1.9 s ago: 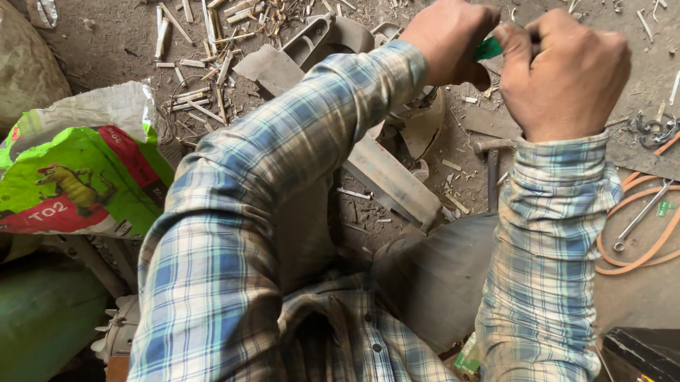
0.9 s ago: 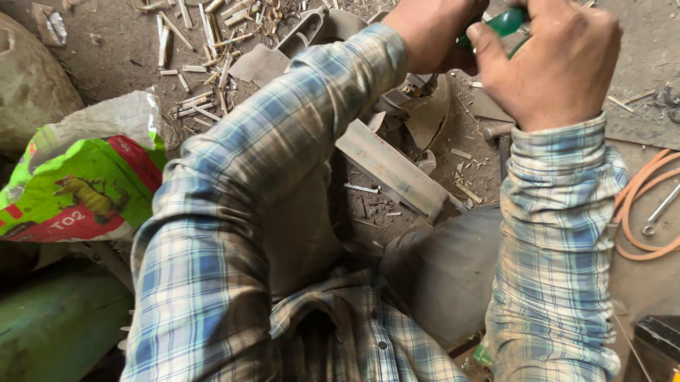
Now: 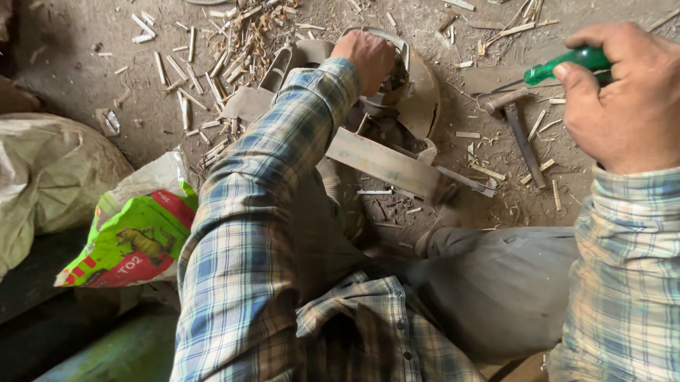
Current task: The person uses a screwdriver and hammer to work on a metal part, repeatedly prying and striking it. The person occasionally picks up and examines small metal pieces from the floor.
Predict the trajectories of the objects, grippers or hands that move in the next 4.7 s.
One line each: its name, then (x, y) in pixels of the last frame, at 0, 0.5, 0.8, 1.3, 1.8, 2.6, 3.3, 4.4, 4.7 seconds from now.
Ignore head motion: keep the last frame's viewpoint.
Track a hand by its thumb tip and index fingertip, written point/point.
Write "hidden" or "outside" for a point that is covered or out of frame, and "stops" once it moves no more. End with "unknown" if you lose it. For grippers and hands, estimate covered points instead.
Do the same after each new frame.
green-handled screwdriver: (568, 66) (569, 78) (496, 110) hidden hidden (544, 113) (539, 122) (528, 82) (506, 105)
steel screwdriver shaft: (507, 86) (503, 102) hidden hidden hidden hidden (537, 147) (501, 127) (489, 121)
small dark plate with pink-white face: hidden hidden hidden hidden (408, 54) (513, 62) (502, 77) (493, 67) (508, 46)
small black wired module: hidden hidden (402, 58) (410, 49) (392, 55) (392, 40) (393, 29) hidden hidden
left hand: (377, 66)/(374, 53) (387, 45)/(375, 43) (393, 32)/(384, 36) (398, 30)/(393, 16) (398, 16)/(391, 8) (395, 60)/(389, 37) (397, 14)/(391, 13) (472, 84)/(489, 69) (479, 46)/(472, 70)
right hand: (583, 82)/(586, 66) (581, 85)/(580, 72) (507, 56)/(486, 56) (435, 32)/(436, 59) (408, 49)/(407, 44) (516, 63)/(513, 64) (504, 78)/(503, 70) (507, 64)/(507, 38) (507, 48)/(514, 48)

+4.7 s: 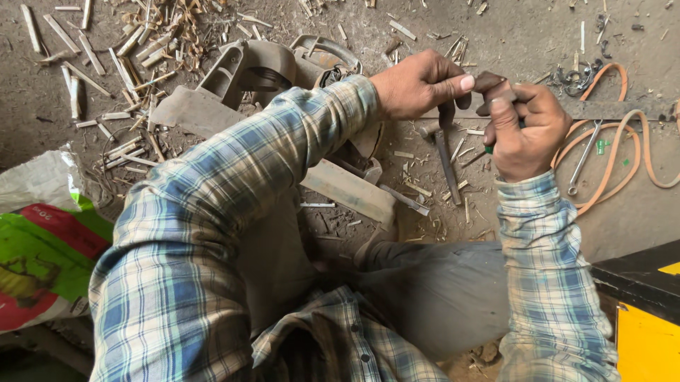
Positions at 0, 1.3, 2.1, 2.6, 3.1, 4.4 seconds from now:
green-handled screwdriver: (491, 146) (485, 160) (488, 152) (489, 152) (487, 150) (508, 123)
steel screwdriver shaft: (474, 159) (461, 201) (465, 184) (468, 180) (467, 178) hidden
small dark plate with pink-white face: (497, 92) (462, 94) (484, 89) (485, 87) (482, 85) (468, 76)
left hand: (471, 87)/(455, 105) (449, 72)/(444, 98) (394, 120)/(385, 119) (375, 126)/(393, 103) (356, 137)/(376, 124) (464, 81)/(477, 74)
right hand: (498, 95)/(501, 93) (491, 95)/(481, 109) (497, 94)/(496, 94) (498, 91)/(497, 90) (495, 89)/(493, 88) (479, 99)/(483, 96)

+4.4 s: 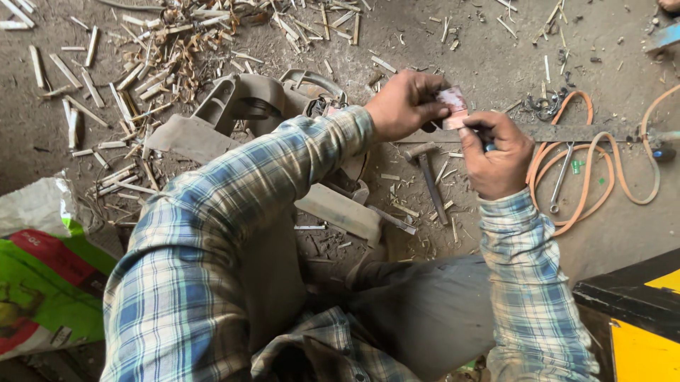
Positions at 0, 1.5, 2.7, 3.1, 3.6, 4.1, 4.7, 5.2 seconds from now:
green-handled screwdriver: (490, 146) (506, 155) (498, 168) (496, 180) (487, 180) (478, 158) (507, 133) (475, 127)
steel screwdriver shaft: hidden (492, 181) (492, 183) (493, 189) (486, 189) (470, 176) (473, 141) (452, 131)
small black wired module: hidden hidden (363, 68) (355, 71) (381, 77) (381, 77) hidden hidden
left hand: (449, 110)/(461, 104) (374, 101)/(391, 84) (350, 80)/(347, 72) (341, 80)/(338, 70) (337, 81)/(333, 69) (357, 89)/(355, 74) (398, 105)/(401, 83) (441, 130)/(452, 105)
right hand: (463, 126)/(467, 123) (506, 98)/(507, 96) (477, 116)/(481, 103) (470, 125)/(476, 108) (455, 128)/(460, 112) (458, 115)/(463, 104) (516, 100)/(507, 99) (480, 94)/(473, 93)

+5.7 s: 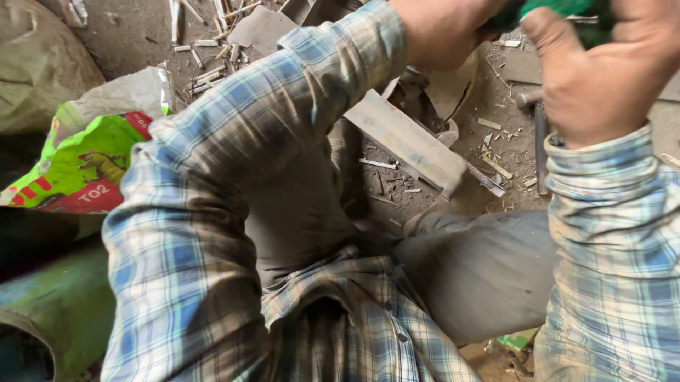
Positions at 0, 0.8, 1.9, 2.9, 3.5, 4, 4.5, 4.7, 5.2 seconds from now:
green-handled screwdriver: (552, 11) (520, 25) (502, 21) (514, 50) (645, 3) (665, 71) outside outside (679, 81)
steel screwdriver shaft: hidden hidden hidden hidden (580, 9) (579, 1) outside outside outside
right hand: (587, 14)/(586, 11) (546, 24)/(551, 20) (508, 30)/(515, 29) outside/(553, 22) outside (669, 83)/(679, 65) outside outside outside

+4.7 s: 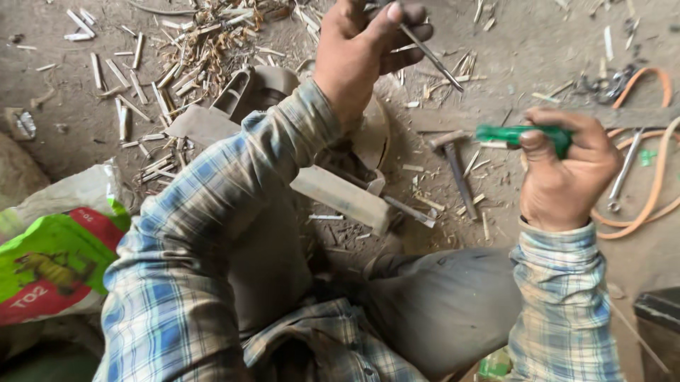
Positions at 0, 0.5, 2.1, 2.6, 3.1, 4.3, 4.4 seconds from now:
green-handled screwdriver: (521, 137) (510, 105) (482, 105) (422, 101) (423, 103) (415, 104) (416, 105)
steel screwdriver shaft: (427, 51) (414, 37) (418, 105) hidden hidden hidden hidden
left hand: (394, 12)/(401, 6) (398, 20)/(394, 15) (415, 84)/(418, 51) (395, 119)/(404, 111) (397, 123)/(405, 114) (398, 132)/(404, 126) (398, 130)/(404, 124)
right hand: (520, 130)/(539, 117) (521, 110)/(541, 110) (468, 108)/(502, 88) (413, 118)/(426, 93) (416, 120)/(425, 93) (409, 121)/(418, 95) (408, 121)/(419, 96)

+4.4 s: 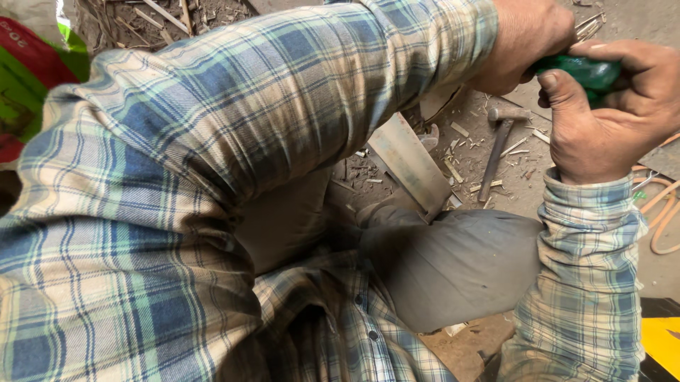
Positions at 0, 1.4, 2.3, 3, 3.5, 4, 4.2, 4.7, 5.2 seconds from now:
green-handled screwdriver: (579, 71) (535, 86) (581, 77) (592, 57) (585, 74) (550, 76) (552, 69) (560, 48) (550, 74)
left hand: (503, 81)/(516, 76) (511, 101)/(519, 91) (538, 91)/(569, 66) (556, 82)/(578, 51) (536, 87)/(553, 55) (519, 92)/(547, 65) (513, 89)/(531, 70) (523, 91)/(550, 63) (496, 75)/(522, 70)
right hand: (550, 88)/(594, 60) (525, 125)/(597, 97) outside/(638, 75) outside/(637, 64) outside/(647, 64) outside/(609, 70) (660, 67)/(590, 77) (613, 69)/(599, 82) outside/(621, 82)

